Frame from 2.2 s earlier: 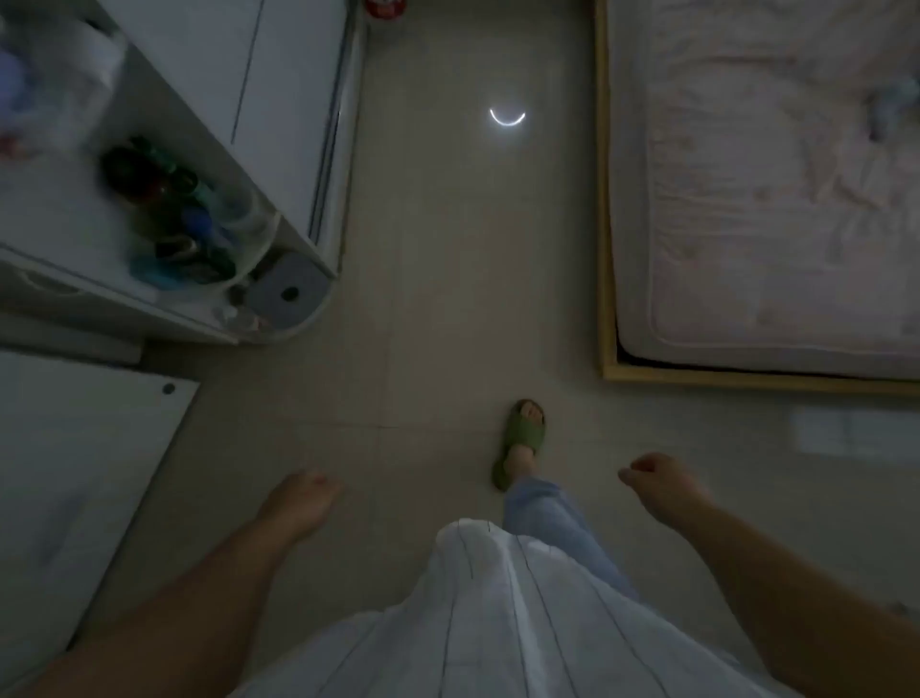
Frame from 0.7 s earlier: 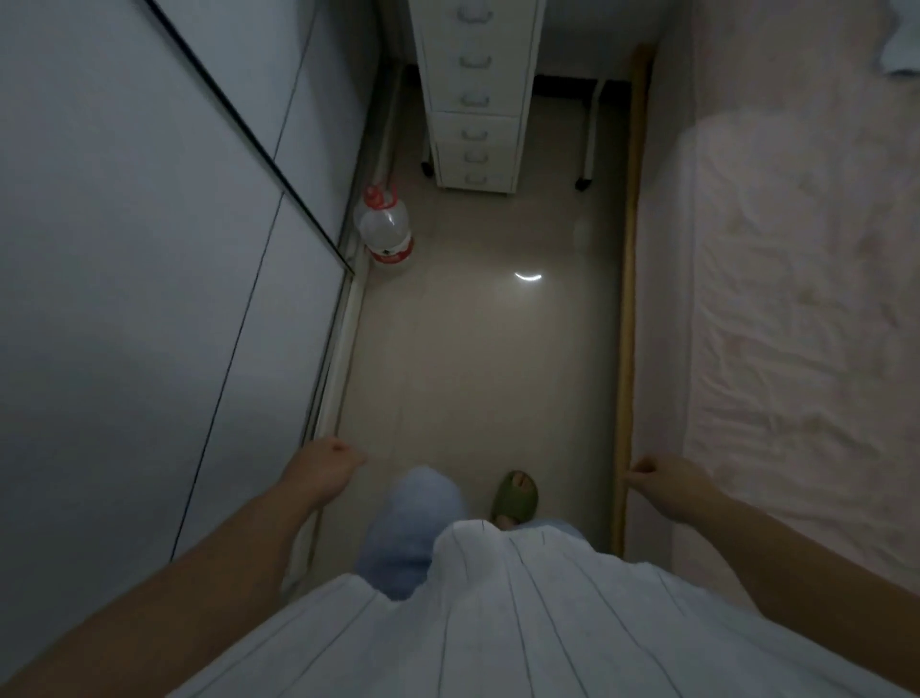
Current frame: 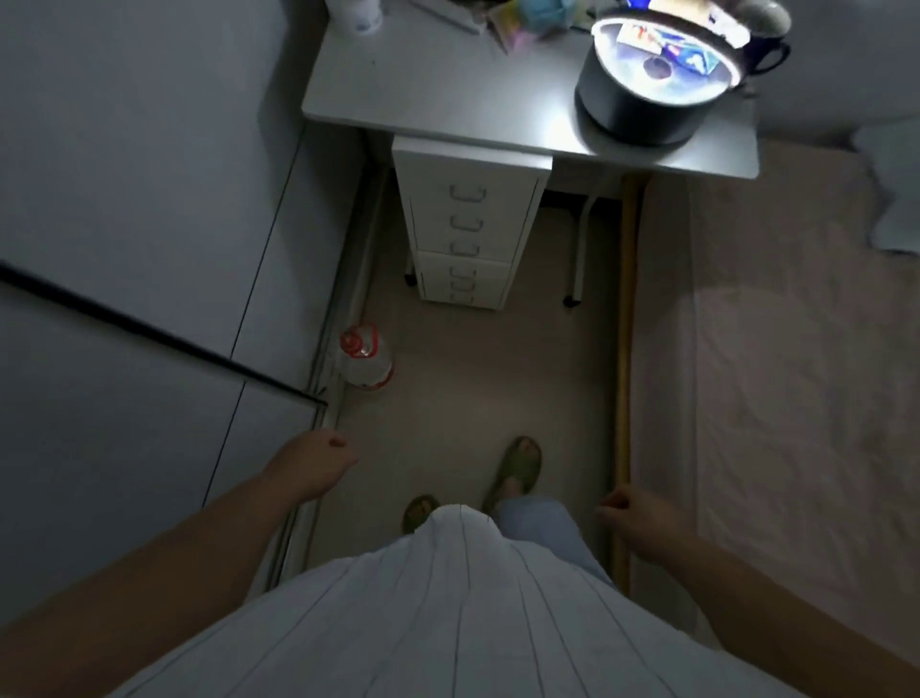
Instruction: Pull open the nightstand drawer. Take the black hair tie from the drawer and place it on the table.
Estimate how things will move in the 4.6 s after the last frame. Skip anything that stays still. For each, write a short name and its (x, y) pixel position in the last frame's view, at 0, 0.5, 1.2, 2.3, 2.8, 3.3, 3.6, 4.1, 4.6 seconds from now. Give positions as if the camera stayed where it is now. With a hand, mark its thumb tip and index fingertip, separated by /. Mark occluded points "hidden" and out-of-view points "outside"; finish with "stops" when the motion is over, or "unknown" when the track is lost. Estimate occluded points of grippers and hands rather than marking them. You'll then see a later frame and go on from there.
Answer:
white drawer with metal handle: (469, 186) (469, 186) (469, 186) (458, 176) (458, 199) (456, 202) (457, 202) (457, 211) (456, 217)
left hand: (356, 449)/(355, 458) (418, 343)/(418, 355) (421, 195)/(430, 208) (434, 168)/(458, 170) (412, 199)/(446, 227) (409, 229)/(447, 240) (410, 241)/(445, 248) (405, 263)/(440, 268) (400, 275)/(436, 278)
right hand: (597, 505)/(601, 509) (624, 301)/(625, 307) (532, 129)/(532, 125) (507, 139)/(483, 108) (483, 145)/(482, 116) (512, 214)/(541, 199) (513, 237)/(511, 223) (513, 275)/(505, 264) (511, 286)/(506, 282)

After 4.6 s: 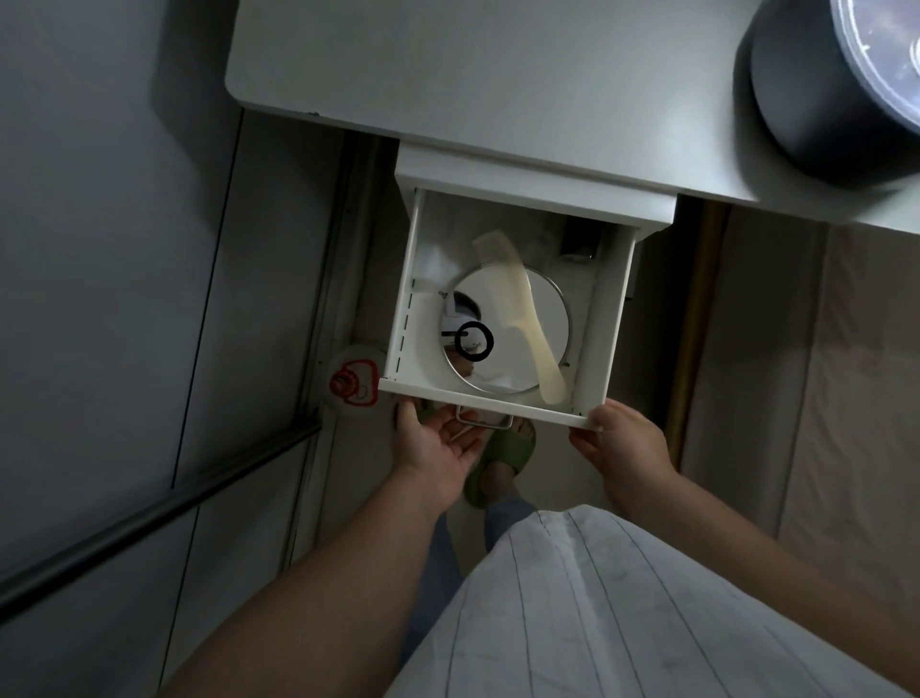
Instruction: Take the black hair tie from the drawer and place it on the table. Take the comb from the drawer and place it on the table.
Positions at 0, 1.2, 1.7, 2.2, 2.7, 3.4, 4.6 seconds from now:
white drawer with metal handle: (507, 319) (490, 289) stops
black hair tie: (473, 341) (471, 338) (469, 342) (491, 262) (480, 91) (454, 72) (428, 52)
left hand: (412, 392)/(469, 399) (404, 272)/(405, 282) (404, 276)/(404, 282) (416, 251)/(418, 260) (403, 275)/(405, 277) (407, 275)/(398, 274) (407, 275)/(407, 286)
right hand: (585, 420)/(576, 408) (501, 323)/(504, 342) (484, 327)/(487, 330) (507, 241)/(501, 256) (499, 65)/(497, 89) (433, 142)/(438, 70) (522, 318)/(538, 310)

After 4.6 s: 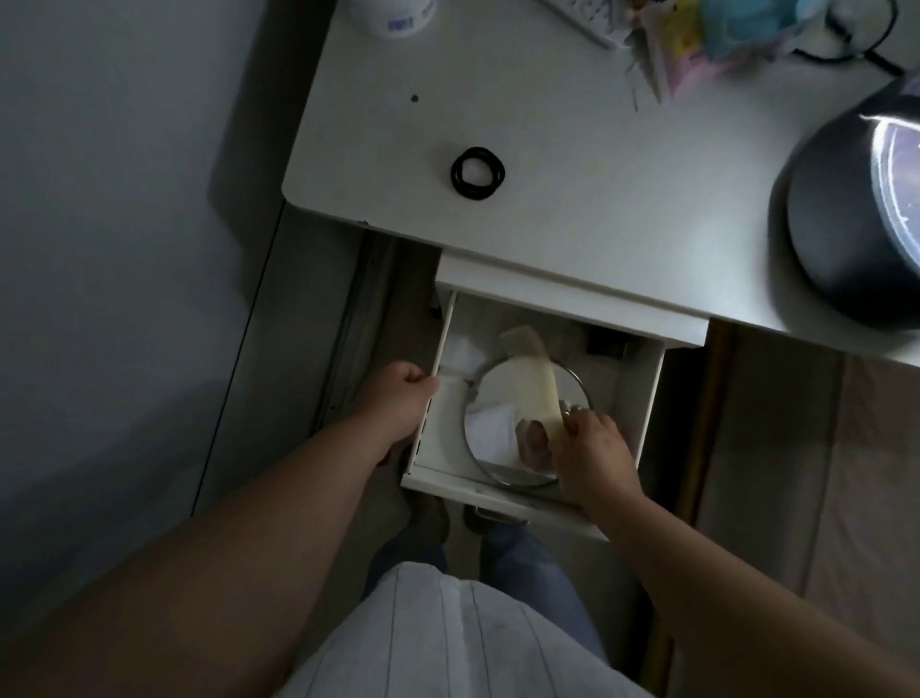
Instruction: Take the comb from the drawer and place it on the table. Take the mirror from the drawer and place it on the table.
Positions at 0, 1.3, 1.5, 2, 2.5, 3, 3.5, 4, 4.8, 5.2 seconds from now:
cream plastic comb: (543, 403) (575, 186) (557, 172) (542, 166) (536, 164) (547, 144) stops
round metal-rimmed mirror: (526, 422) (526, 422) (526, 422) (526, 422) (526, 422) (526, 422) (526, 422) (526, 422) (533, 423) (592, 370)
left hand: (438, 374)/(436, 384) (428, 390)/(429, 379) (426, 390)/(426, 383) (426, 393)/(430, 389) (428, 392)/(430, 393) (429, 391)/(428, 392) (429, 394)/(432, 397) (478, 409)/(486, 411) (488, 410)/(478, 404) (517, 364)/(532, 348)
right hand: (548, 423)/(563, 411) (555, 212)/(557, 220) (538, 187)/(545, 198) (527, 174)/(537, 195) (536, 175)/(547, 184) (517, 206)/(537, 144) (554, 227)/(562, 177) (585, 438)/(590, 401) (586, 450)/(583, 407) (656, 409)/(659, 356)

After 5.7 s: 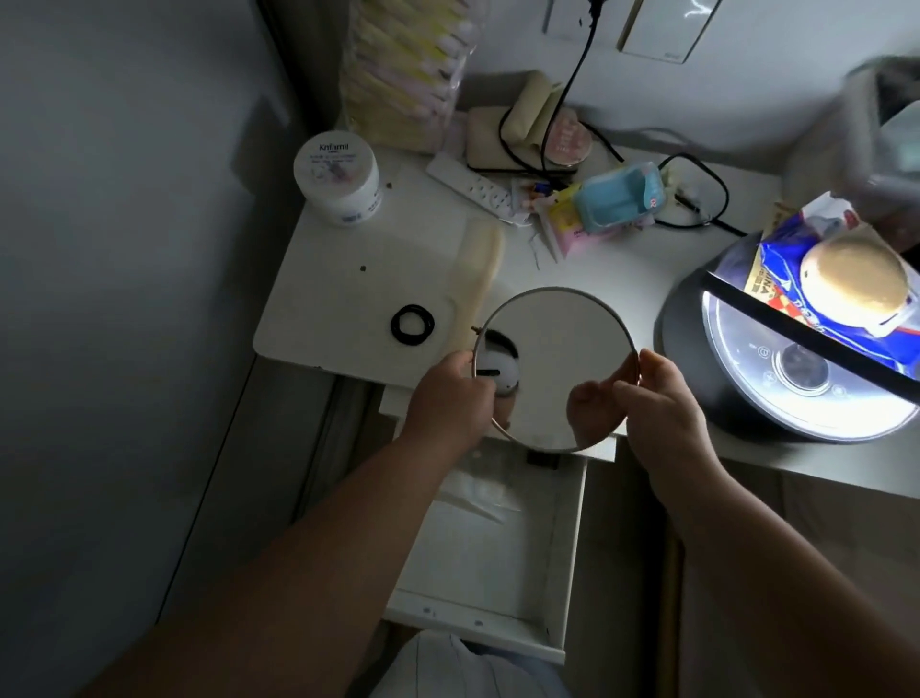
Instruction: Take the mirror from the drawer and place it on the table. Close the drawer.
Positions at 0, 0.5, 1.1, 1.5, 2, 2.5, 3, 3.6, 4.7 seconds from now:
white drawer with metal handle: (489, 547) (489, 547) (489, 547) (489, 547) (489, 547) (489, 547) (489, 547) (481, 509) (490, 440)
round metal-rimmed mirror: (555, 370) (557, 350) (557, 346) stops
left hand: (487, 386)/(480, 353) (490, 364)/(498, 368) (493, 361)/(503, 363) (498, 362)/(502, 369) (491, 389)/(470, 364) (372, 556)/(369, 566) (362, 570)/(373, 569) (363, 532)/(373, 530) (390, 420)/(396, 403)
right hand: (608, 395)/(610, 381) (608, 372)/(611, 358) (615, 363)/(606, 348) (610, 349)/(607, 327) (619, 407)/(635, 377) (539, 621)/(560, 613) (528, 623)/(542, 623) (546, 579)/(554, 590) (579, 447)/(570, 439)

